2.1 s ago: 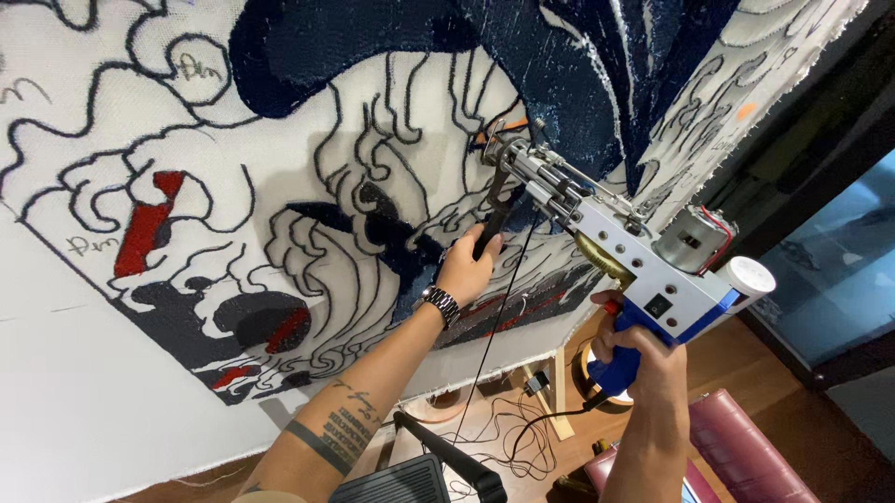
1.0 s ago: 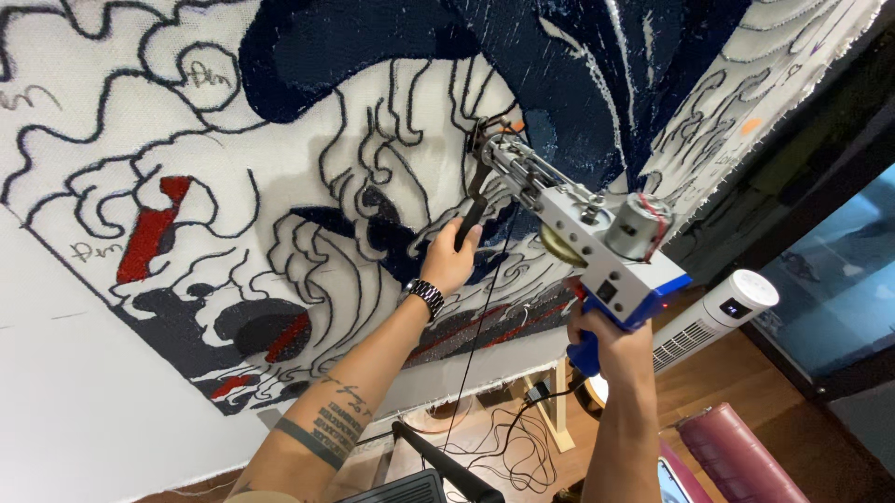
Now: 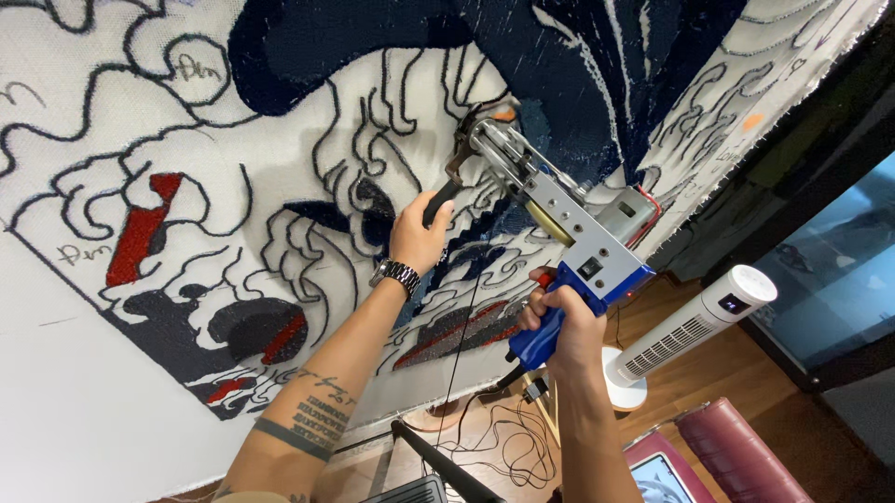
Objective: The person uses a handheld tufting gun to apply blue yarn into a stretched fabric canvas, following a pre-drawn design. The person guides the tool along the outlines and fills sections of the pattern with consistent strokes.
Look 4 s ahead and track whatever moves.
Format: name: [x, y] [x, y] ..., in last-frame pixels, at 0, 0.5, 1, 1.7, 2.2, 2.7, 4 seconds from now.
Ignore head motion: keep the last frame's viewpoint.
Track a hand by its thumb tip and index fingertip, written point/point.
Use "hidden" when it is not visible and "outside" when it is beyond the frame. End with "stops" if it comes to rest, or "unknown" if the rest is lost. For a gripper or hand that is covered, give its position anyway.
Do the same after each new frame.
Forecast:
blue and silver tufting gun: [573, 228] [581, 222] [586, 223] [589, 219] [595, 216] [598, 213] [602, 207]
left hand: [449, 203]/[446, 199] [454, 199]/[452, 196] [461, 199]/[457, 195] [462, 196]/[456, 193] [466, 193]/[462, 191] [467, 190]/[461, 188] [475, 185]/[472, 185]
right hand: [543, 302]/[533, 274] [549, 300]/[539, 269] [557, 300]/[541, 263] [559, 293]/[546, 262] [562, 293]/[545, 253] [568, 287]/[552, 255] [576, 286]/[560, 248]

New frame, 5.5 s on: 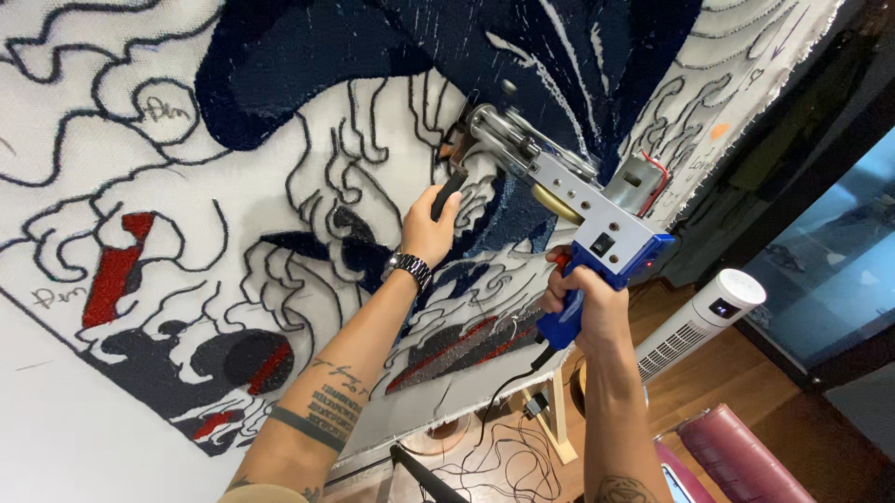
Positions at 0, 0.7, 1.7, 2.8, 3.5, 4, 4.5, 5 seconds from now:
blue and silver tufting gun: [583, 208] [585, 213] [641, 272] [639, 272] [631, 247] [601, 218] [567, 225] [579, 217]
left hand: [456, 195]/[455, 197] [460, 199]/[459, 204] [441, 112]/[439, 96] [538, 254]/[534, 250] [526, 261]/[527, 261] [518, 246]/[513, 232] [504, 228]/[497, 220] [499, 228]/[487, 209]
right hand: [561, 287]/[549, 258] [567, 294]/[553, 262] [629, 350]/[634, 297] [632, 357]/[629, 323] [629, 329]/[613, 294] [594, 300]/[587, 267] [566, 298]/[567, 308] [561, 296]/[546, 270]

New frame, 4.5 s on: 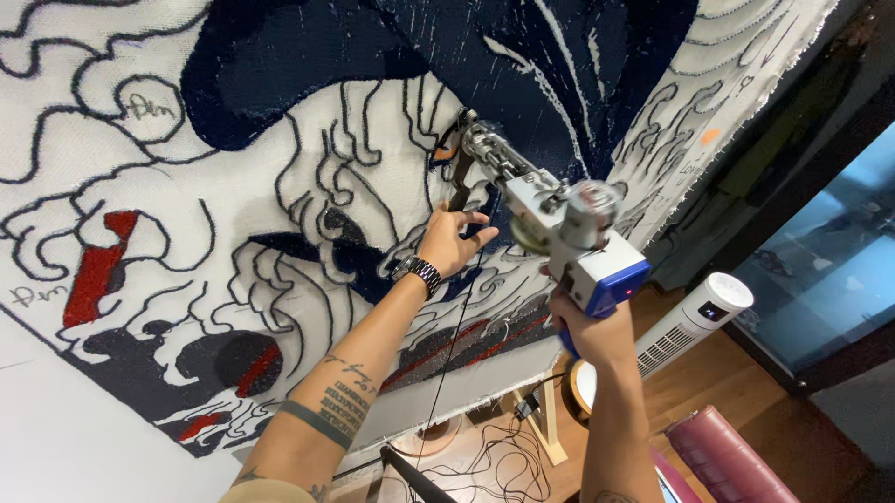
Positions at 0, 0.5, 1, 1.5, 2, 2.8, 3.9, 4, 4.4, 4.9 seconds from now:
blue and silver tufting gun: [555, 229] [568, 221] [570, 211] [602, 237] [666, 284] [652, 286] [624, 295] [622, 296] [605, 291] [602, 291]
left hand: [493, 230]/[487, 223] [489, 230]/[477, 211] [496, 224]/[476, 198] [517, 232]/[512, 230] [549, 258]/[550, 253] [469, 172]/[472, 141] [419, 196]/[455, 160] [410, 203]/[444, 172] [443, 189]/[441, 175] [428, 143]/[427, 156]
right hand: [553, 302]/[553, 313] [547, 300]/[534, 274] [548, 291]/[538, 264] [588, 320]/[571, 277] [654, 376]/[639, 336] [637, 370]/[642, 329] [618, 380]/[609, 339] [614, 381]/[609, 341] [600, 377]/[581, 342] [595, 377]/[577, 344]

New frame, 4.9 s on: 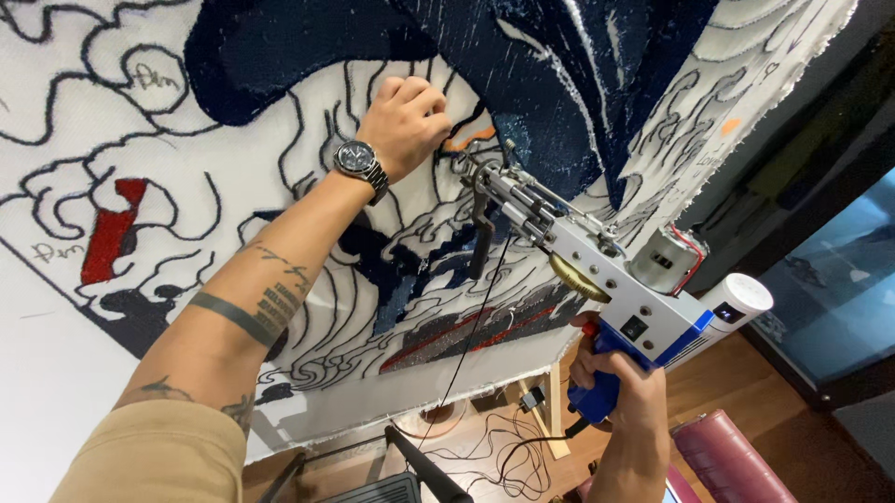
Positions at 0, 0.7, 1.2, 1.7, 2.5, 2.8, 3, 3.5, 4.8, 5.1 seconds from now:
blue and silver tufting gun: [601, 272] [570, 255] [532, 252] [539, 246] [531, 228] [532, 233] [532, 227] [540, 220] [553, 209] [559, 207]
left hand: [436, 117]/[435, 130] [436, 118]/[438, 127] [429, 119]/[425, 124] [471, 224]/[452, 227] [431, 205]/[424, 225] [428, 204]/[427, 224] [430, 206]/[424, 224] [434, 200]/[428, 216] [439, 192]/[436, 209] [443, 188]/[440, 206]
right hand: [588, 357]/[573, 325] [563, 334]/[558, 301] [523, 327]/[525, 293] [519, 321]/[511, 294] [513, 307]/[507, 283] [511, 308]/[501, 278] [507, 303]/[498, 279] [516, 298]/[508, 274] [528, 290]/[517, 259] [533, 288]/[521, 257]

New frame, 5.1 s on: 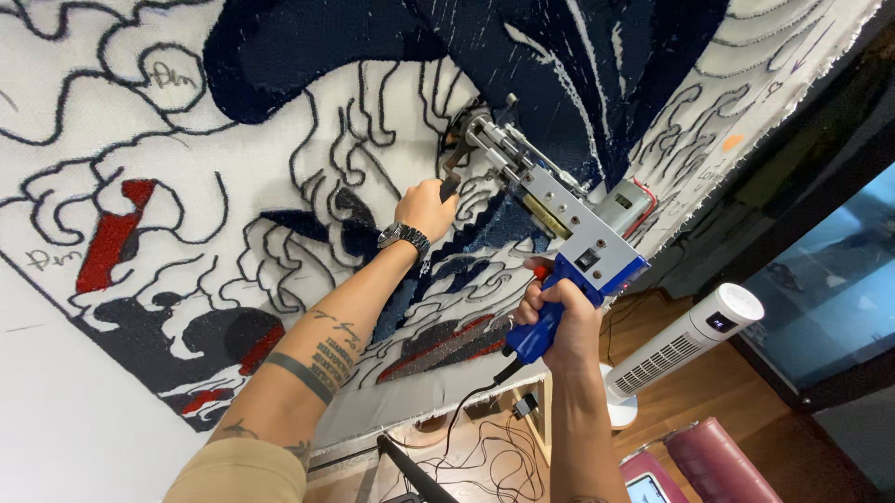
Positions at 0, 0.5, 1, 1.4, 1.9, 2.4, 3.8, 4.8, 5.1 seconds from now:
blue and silver tufting gun: [565, 218] [566, 215] [566, 210] [576, 207] [600, 220] [639, 267] [657, 293] [599, 267] [583, 259]
left hand: [448, 197]/[445, 215] [451, 195]/[446, 211] [454, 189]/[447, 207] [460, 185]/[455, 204] [485, 197]/[471, 201] [531, 234]/[541, 219] [541, 286]/[530, 290] [502, 246]/[491, 252] [491, 242]/[479, 249]
right hand: [541, 298]/[529, 267] [543, 294]/[530, 264] [548, 292]/[532, 259] [555, 286]/[542, 255] [582, 304]/[566, 265] [629, 350]/[600, 316] [657, 372]/[628, 335] [594, 344]/[575, 316] [579, 336]/[568, 306]

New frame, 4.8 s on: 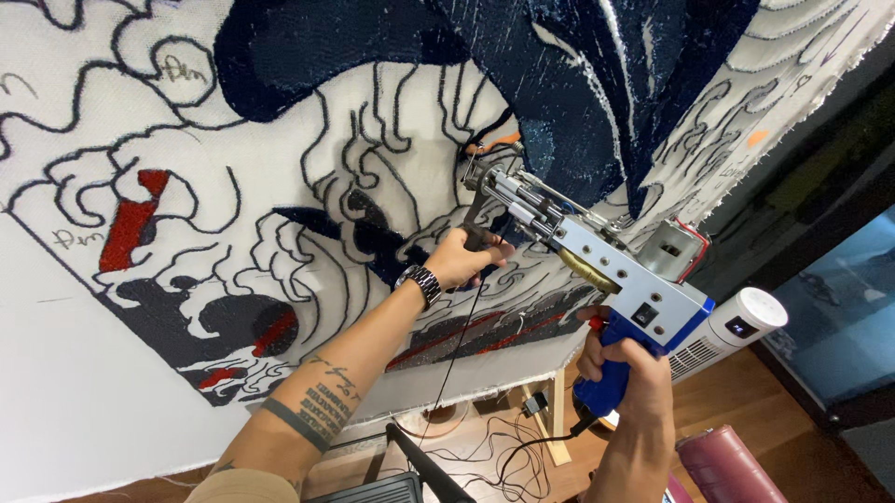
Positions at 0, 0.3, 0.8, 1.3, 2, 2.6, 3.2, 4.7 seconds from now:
blue and silver tufting gun: [613, 271] [596, 262] [557, 261] [556, 245] [564, 239] [584, 252] [652, 310] [572, 245]
left hand: [513, 245]/[502, 251] [502, 241]/[489, 247] [482, 235]/[479, 230] [486, 227]/[479, 219] [493, 224]/[481, 204] [506, 229]/[507, 236] [543, 274]/[541, 285] [496, 228]/[492, 220]
right hand: [604, 351]/[585, 320] [588, 342]/[578, 310] [554, 330]/[574, 316] [543, 331]/[537, 305] [550, 322]/[541, 289] [575, 336]/[573, 307] [640, 398]/[622, 357] [553, 325]/[550, 294]

